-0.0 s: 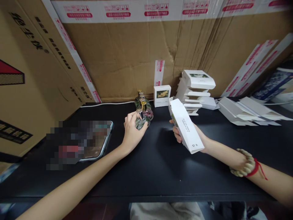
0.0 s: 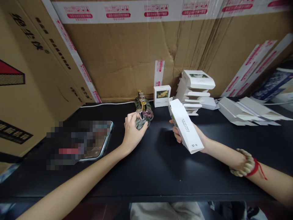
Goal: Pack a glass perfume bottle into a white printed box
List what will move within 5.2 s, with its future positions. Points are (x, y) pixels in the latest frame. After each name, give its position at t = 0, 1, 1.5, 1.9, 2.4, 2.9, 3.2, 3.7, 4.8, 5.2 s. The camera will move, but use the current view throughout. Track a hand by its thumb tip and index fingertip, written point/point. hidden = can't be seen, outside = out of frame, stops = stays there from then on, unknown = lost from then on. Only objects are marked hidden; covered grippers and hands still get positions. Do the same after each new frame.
white printed perfume box: (185, 125) (185, 125) (185, 125) (174, 128) (169, 116) (168, 117) (168, 117) (167, 117) (168, 115) (162, 123)
green glass perfume bottle with silver cap: (141, 120) (141, 121) (134, 119) (130, 119) (126, 118) stops
pink glass perfume bottle with gold cap: (146, 112) (143, 114) (129, 115) (125, 115) (119, 115) stops
green glass perfume bottle with silver cap: hidden (143, 109) (143, 109) (143, 109) (143, 109) (143, 109) (143, 110) (143, 111) (170, 142) (167, 142)
left hand: (145, 123)/(141, 122) (148, 124)/(141, 114) (139, 122)/(132, 113) unknown
right hand: (178, 116)/(171, 123) (177, 117)/(170, 123) (178, 117)/(170, 123) (181, 113)/(170, 120) (177, 120)/(180, 114) (176, 122)/(179, 114) (176, 123)/(179, 115) (175, 123)/(177, 115) (176, 122)/(178, 112) (173, 129)/(170, 119)

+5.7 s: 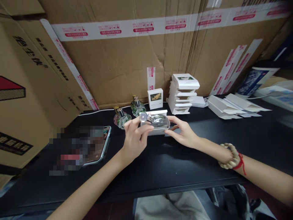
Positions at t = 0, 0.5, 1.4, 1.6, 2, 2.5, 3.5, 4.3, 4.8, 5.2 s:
left hand: (147, 126)/(151, 127) (155, 128)/(159, 127) (150, 125)/(155, 115) (147, 124)/(154, 115) (158, 133)/(162, 119) (149, 128)/(151, 116) (153, 130)/(150, 113) (152, 130)/(150, 120) (152, 130)/(153, 124) (153, 131)/(156, 121)
right hand: (165, 131)/(162, 120) (165, 132)/(162, 120) (164, 131)/(161, 119) (163, 131)/(161, 119) (164, 131)/(161, 118) (169, 127)/(172, 107) (176, 117)/(167, 107) (177, 119)/(171, 118) (174, 123)/(171, 121) (174, 125)/(172, 124)

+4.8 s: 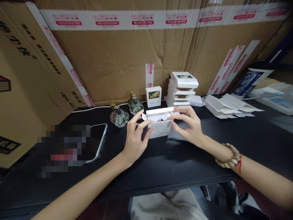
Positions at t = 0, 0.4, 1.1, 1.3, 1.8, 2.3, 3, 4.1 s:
left hand: (150, 128)/(151, 123) (150, 129)/(154, 120) (150, 129)/(148, 112) (151, 130)/(155, 118) (152, 131)/(156, 119) (153, 132)/(155, 119) (154, 136)/(159, 123) (156, 137)/(160, 125)
right hand: (172, 121)/(169, 119) (172, 124)/(170, 122) (168, 124)/(167, 119) (168, 125)/(167, 120) (172, 126)/(169, 125) (169, 127)/(161, 122) (170, 125)/(164, 119) (167, 131)/(163, 118)

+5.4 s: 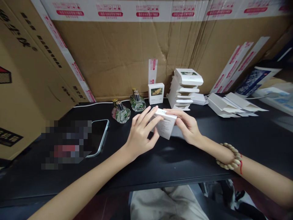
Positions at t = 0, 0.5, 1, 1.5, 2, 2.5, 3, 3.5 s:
white printed perfume box: (165, 123) (164, 124) (164, 124) (164, 124) (163, 123) (158, 120) (159, 103) (159, 96)
left hand: (155, 128)/(162, 120) (156, 130)/(162, 119) (155, 129)/(163, 118) (155, 129)/(163, 119) (157, 132)/(162, 114) (163, 134)/(153, 114) (157, 111)/(148, 94) (157, 104)/(156, 87)
right hand: (175, 120)/(166, 114) (174, 118)/(165, 115) (175, 116)/(167, 114) (174, 120)/(165, 116) (168, 128)/(164, 116) (164, 133)/(162, 109) (168, 131)/(160, 131) (167, 139)/(159, 140)

